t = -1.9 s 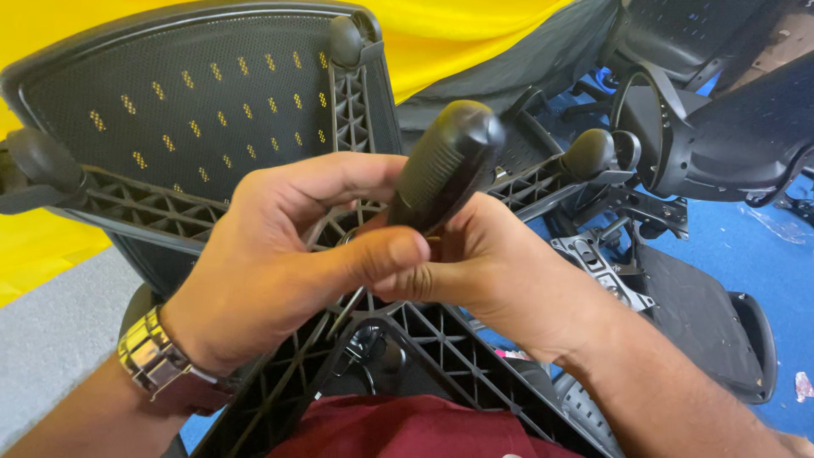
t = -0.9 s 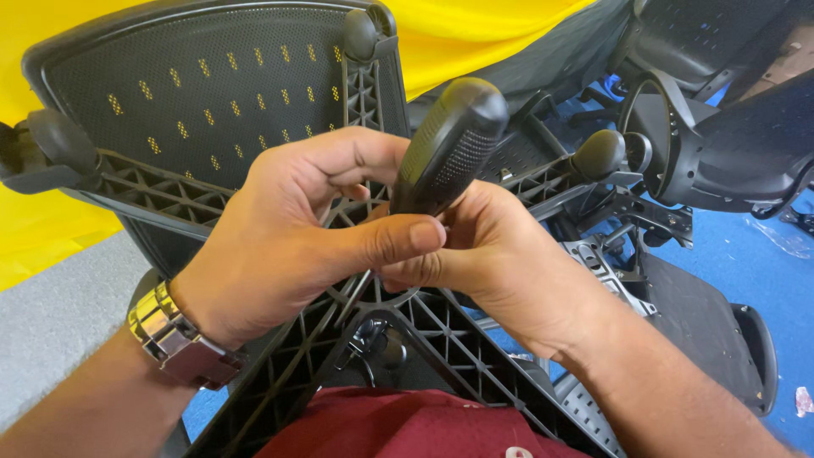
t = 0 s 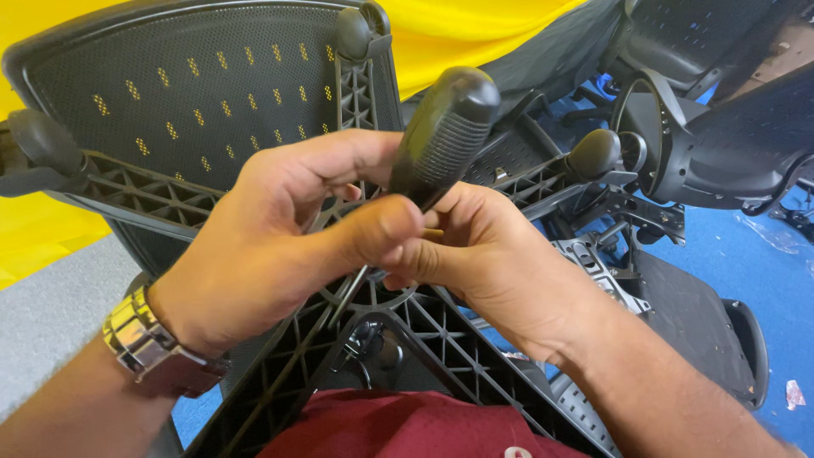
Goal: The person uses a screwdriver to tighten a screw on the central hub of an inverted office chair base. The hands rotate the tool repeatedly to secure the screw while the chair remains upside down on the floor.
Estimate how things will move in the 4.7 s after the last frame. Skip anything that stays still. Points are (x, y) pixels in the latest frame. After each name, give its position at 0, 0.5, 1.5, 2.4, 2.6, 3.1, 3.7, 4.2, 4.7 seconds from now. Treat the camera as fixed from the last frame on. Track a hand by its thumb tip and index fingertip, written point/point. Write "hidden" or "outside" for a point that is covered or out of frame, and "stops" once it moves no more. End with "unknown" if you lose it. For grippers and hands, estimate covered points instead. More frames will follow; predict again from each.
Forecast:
black-handled screwdriver: (415, 191) (411, 186) (409, 196) (399, 178) (400, 193) (411, 202) (399, 179) (401, 180) (392, 183)
left hand: (407, 224)/(434, 181) (411, 220)/(433, 173) (435, 239)/(441, 195) (400, 208)/(430, 175) (416, 233)/(432, 170) (418, 237)/(427, 166) (411, 209)/(427, 167) (409, 207)/(430, 167) (418, 207)/(422, 144)
right hand: (385, 243)/(373, 229) (380, 245)/(362, 231) (388, 256)/(364, 219) (386, 238)/(361, 216) (383, 262)/(364, 229) (383, 261)/(356, 224) (397, 236)/(364, 211) (399, 240)/(365, 218) (389, 240)/(364, 224)

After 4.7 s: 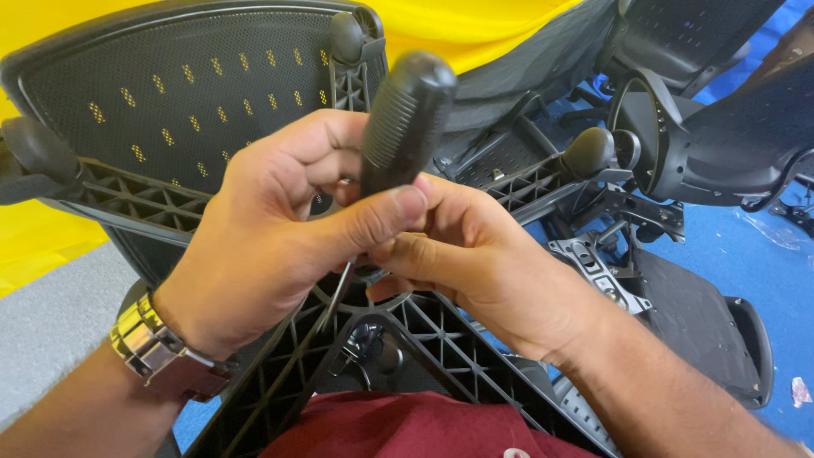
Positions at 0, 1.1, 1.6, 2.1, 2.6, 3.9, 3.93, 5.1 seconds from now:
black-handled screwdriver: (387, 182) (395, 172) (386, 173) (378, 175) (392, 175) (378, 170) (375, 168) (396, 179)
left hand: (411, 204)/(415, 142) (397, 197)/(423, 165) (400, 197)/(421, 160) (402, 204)/(421, 147) (394, 198)/(419, 164) (400, 199)/(412, 147) (395, 198)/(411, 152) (406, 204)/(421, 154)
right hand: (384, 238)/(359, 223) (389, 242)/(357, 226) (386, 238)/(352, 211) (377, 239)/(347, 220) (375, 230)/(344, 218) (376, 229)/(348, 218) (377, 230)/(347, 216) (363, 242)/(343, 226)

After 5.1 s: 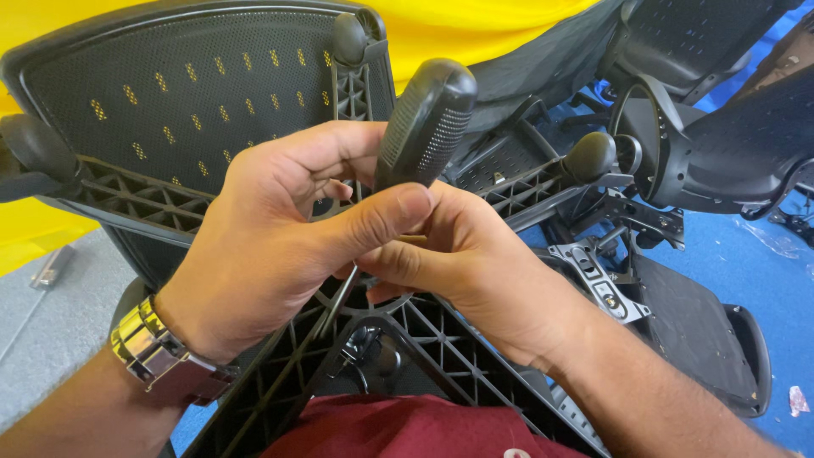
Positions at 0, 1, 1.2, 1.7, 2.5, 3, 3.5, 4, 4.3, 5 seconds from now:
black-handled screwdriver: (401, 182) (388, 173) (392, 180) (389, 185) (405, 187) (403, 180) (400, 175) (400, 178) (398, 198) (366, 216)
left hand: (411, 207)/(426, 157) (403, 203)/(422, 171) (418, 215)/(429, 174) (417, 214)/(427, 153) (414, 217)/(419, 160) (414, 207)/(429, 164) (412, 208)/(425, 171) (413, 212)/(422, 173) (419, 232)/(425, 163) (384, 252)/(382, 174)
right hand: (367, 244)/(348, 228) (389, 238)/(351, 218) (378, 238)/(351, 221) (374, 246)/(352, 212) (373, 242)/(356, 224) (377, 237)/(350, 219) (383, 228)/(354, 214) (382, 236)/(352, 209) (367, 252)/(355, 228) (343, 274)/(319, 215)

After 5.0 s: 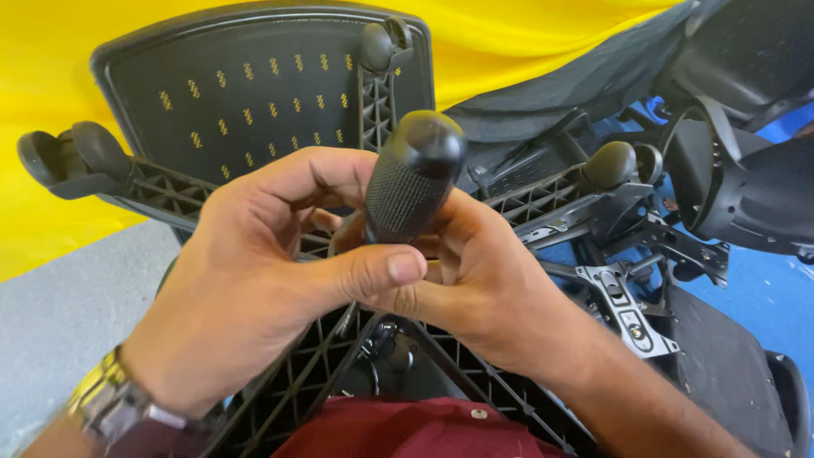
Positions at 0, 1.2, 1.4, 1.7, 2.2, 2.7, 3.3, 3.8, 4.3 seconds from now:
black-handled screwdriver: (389, 230) (282, 136) (321, 134) (383, 142) (411, 145) (395, 160) (381, 152) (384, 170) (359, 171)
left hand: (404, 267)/(407, 192) (291, 169)/(296, 80) (277, 189)/(287, 123) (301, 266)/(308, 242) (357, 238)/(359, 219) (357, 239)/(365, 223) (354, 237)/(362, 224) (351, 239)/(364, 232) (364, 234)/(372, 221)
right hand: (365, 284)/(347, 226) (296, 197)/(272, 150) (330, 181)/(306, 143) (372, 171)/(358, 130) (399, 175)/(395, 132) (381, 194)/(379, 157) (380, 191)/(355, 150) (356, 205)/(339, 157) (337, 209)/(322, 163)

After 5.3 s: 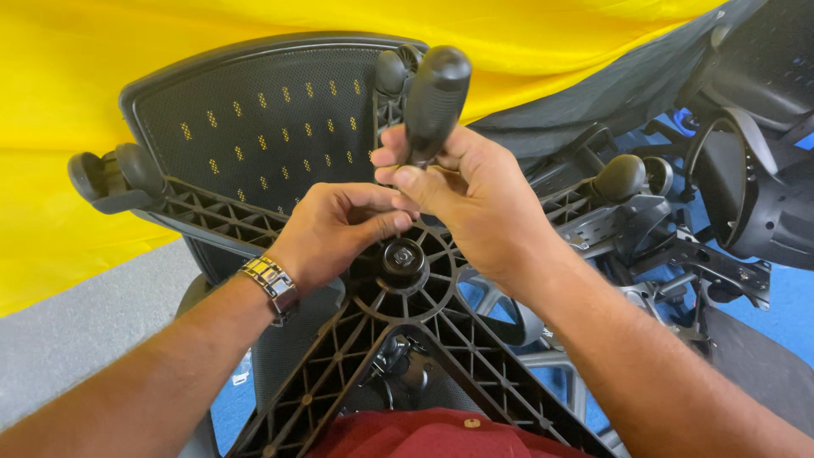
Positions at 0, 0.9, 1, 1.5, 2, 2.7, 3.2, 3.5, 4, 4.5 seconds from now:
right hand: (398, 175)/(387, 139) (398, 175)/(389, 140) (391, 185)/(394, 148) (398, 187)/(388, 148) (404, 185)/(393, 142) (388, 186)/(390, 152) (394, 176)/(399, 142) (401, 170)/(398, 146) (398, 170)/(408, 139) (389, 174)/(399, 140)

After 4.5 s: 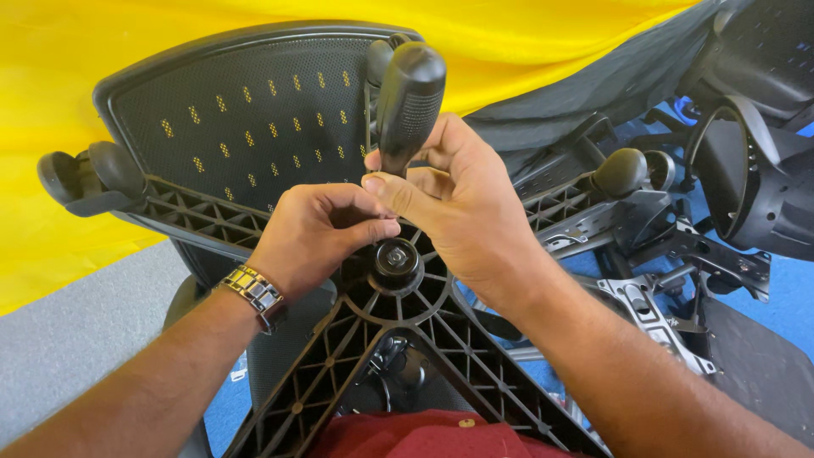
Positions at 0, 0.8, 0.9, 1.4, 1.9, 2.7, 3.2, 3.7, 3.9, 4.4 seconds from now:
black-handled screwdriver: (396, 156) (396, 145) (390, 146) (396, 151) (396, 154) (404, 155) (403, 158) (401, 159) (399, 150) (409, 145)
right hand: (376, 177)/(385, 142) (391, 172)/(378, 131) (383, 173)/(383, 144) (384, 173)/(393, 146) (381, 174)/(388, 146) (378, 176)/(383, 147) (376, 179)/(382, 146) (376, 182)/(382, 154) (397, 179)/(380, 142) (405, 172)/(387, 140)

